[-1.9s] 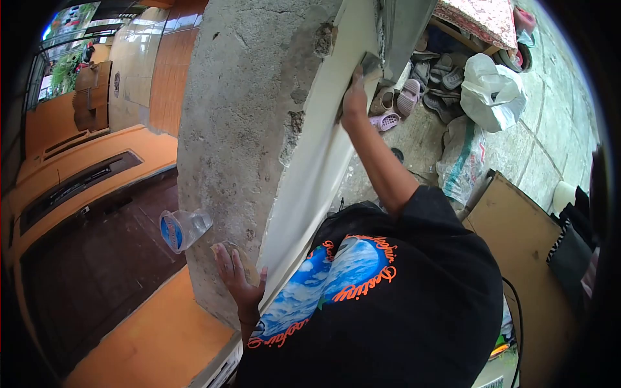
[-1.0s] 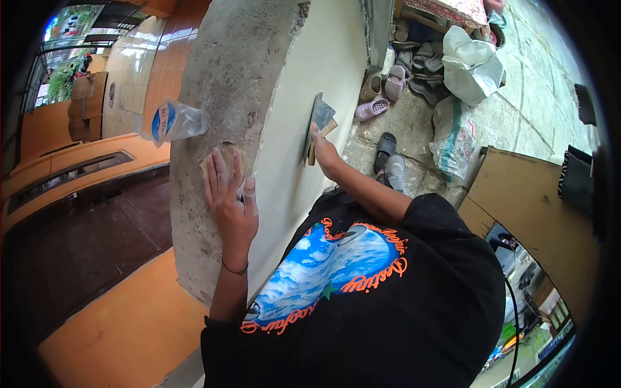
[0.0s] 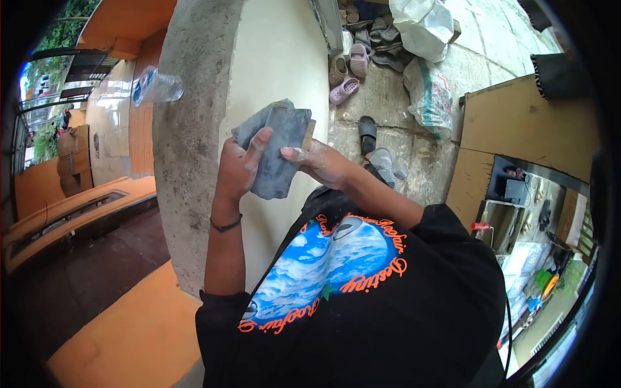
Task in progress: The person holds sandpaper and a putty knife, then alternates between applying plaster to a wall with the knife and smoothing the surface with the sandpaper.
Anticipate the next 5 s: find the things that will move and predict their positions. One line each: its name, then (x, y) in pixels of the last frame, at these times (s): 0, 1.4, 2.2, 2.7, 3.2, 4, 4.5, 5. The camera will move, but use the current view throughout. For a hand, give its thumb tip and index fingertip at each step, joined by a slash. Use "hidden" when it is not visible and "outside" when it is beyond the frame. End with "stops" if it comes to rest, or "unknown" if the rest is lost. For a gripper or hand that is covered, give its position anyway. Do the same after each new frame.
small rounded sandpaper piece, gray with tan back: (254, 123) (246, 13) (255, 3) (253, 4) (253, 4) outside (240, 3) (222, 2)
rectangular gray putty knife with tan grip: (283, 151) (323, 70) (318, 125) (329, 101) (320, 28) outside outside (271, 8)
left hand: (261, 125)/(270, 127) (262, 14)/(235, 15) (269, 4)/(245, 4) (266, 5)/(244, 6) (262, 4)/(246, 3) outside (204, 0)/outside outside
right hand: (284, 146)/(270, 140) (319, 68)/(315, 79) (314, 109)/(312, 121) (325, 94)/(325, 105) (320, 25)/(317, 34) outside outside outside/(272, 4)

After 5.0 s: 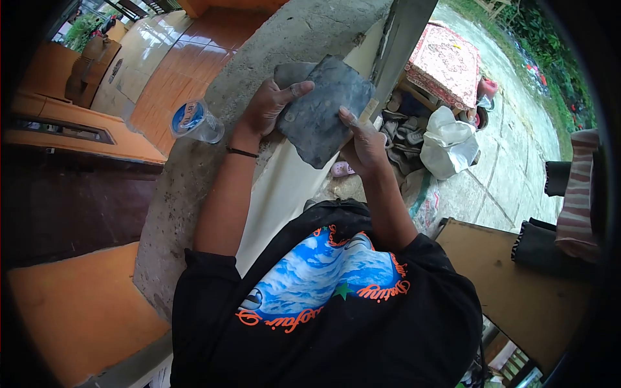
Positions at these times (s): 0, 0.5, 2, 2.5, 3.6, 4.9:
left hand: (310, 84)/(317, 79) (312, 87)/(317, 83) (313, 90)/(317, 84) (318, 96)/(320, 88) (315, 92)/(321, 85) (310, 83)/(318, 79)
right hand: (345, 108)/(332, 99) (348, 115)/(336, 106) (353, 123)/(347, 118) (348, 121)/(354, 114) (377, 117)/(353, 101) (405, 109)/(391, 97)

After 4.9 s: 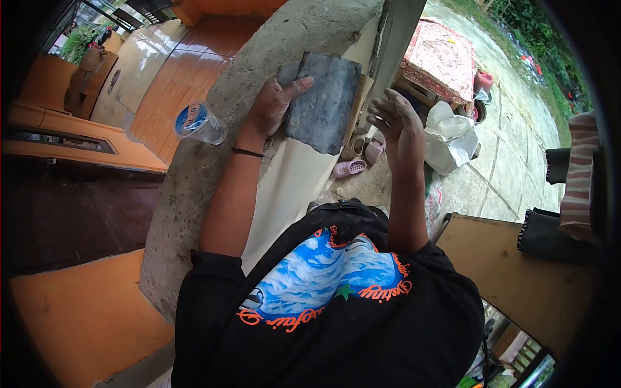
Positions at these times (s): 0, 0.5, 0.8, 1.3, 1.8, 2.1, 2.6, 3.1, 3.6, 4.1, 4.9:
rectangular gray putty knife with tan grip: (326, 102) (328, 110) (326, 112) (344, 132) (325, 106) (341, 88) (337, 92) (325, 106) (338, 97) (321, 123) (307, 143)
left hand: (310, 81)/(318, 77) (315, 83)/(321, 83) (310, 76)/(319, 85) (320, 90)/(316, 69) (321, 88)/(314, 64) (321, 87)/(314, 64) (317, 84)/(313, 65) unknown
right hand: (404, 102)/(389, 92) (359, 109)/(353, 99) (348, 110)/(345, 99) (345, 130)/(342, 133) (322, 103)/(325, 96) (345, 77)/(333, 80) (337, 85)/(330, 83) (313, 107)/(328, 99) (336, 88)/(328, 100) (331, 99)/(321, 109) (316, 122)/(311, 126)

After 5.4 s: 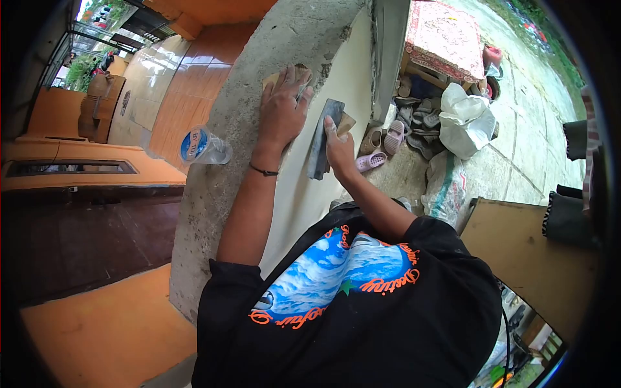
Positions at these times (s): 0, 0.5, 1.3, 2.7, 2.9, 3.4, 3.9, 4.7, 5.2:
rectangular gray putty knife with tan grip: (326, 134) (304, 164) (328, 128) (329, 122) (320, 136) (327, 128) (319, 137) (323, 132) hidden
right hand: (325, 123)/(321, 137) (311, 144)/(309, 148) (326, 118)/(325, 119) (330, 108)/(319, 115) (320, 120)/(316, 121) (328, 113)/(318, 123) (319, 122)/(316, 127) (319, 128)/(316, 128) unknown

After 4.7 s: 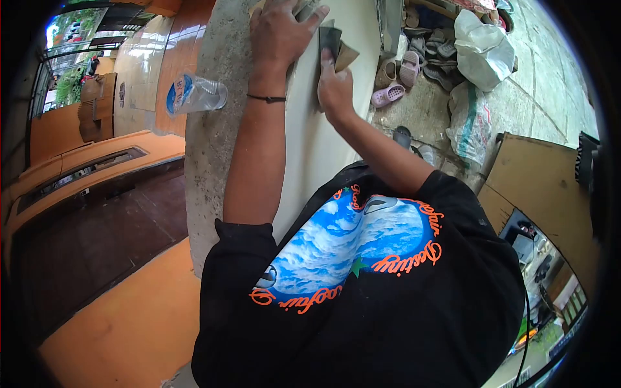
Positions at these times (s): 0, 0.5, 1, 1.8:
rectangular gray putty knife with tan grip: (332, 52) hidden hidden (339, 162)

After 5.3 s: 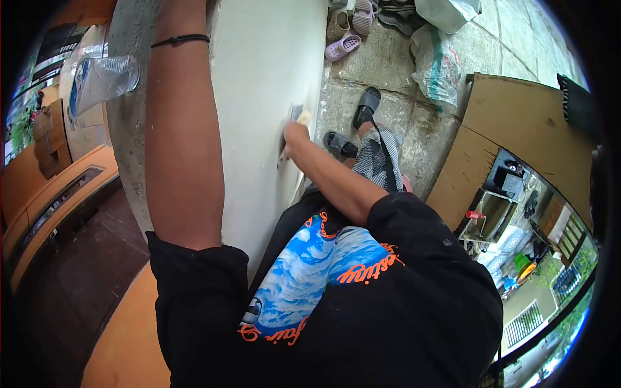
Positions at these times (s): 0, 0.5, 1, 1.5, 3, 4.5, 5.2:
small rounded sandpaper piece, gray with tan back: hidden outside outside outside (195, 88) (213, 290) (229, 296)
rectangular gray putty knife with tan grip: (296, 123) (303, 117) outside outside (273, 43) (218, 225) (193, 273)
left hand: outside outside outside outside (220, 89)/(178, 68) (196, 296)/(198, 274) (219, 300)/(217, 283)
right hand: (287, 119)/(287, 126) (297, 117)/(298, 122) outside outside (260, 71)/(275, 34) (233, 244)/(223, 215) (225, 299)/(217, 262)

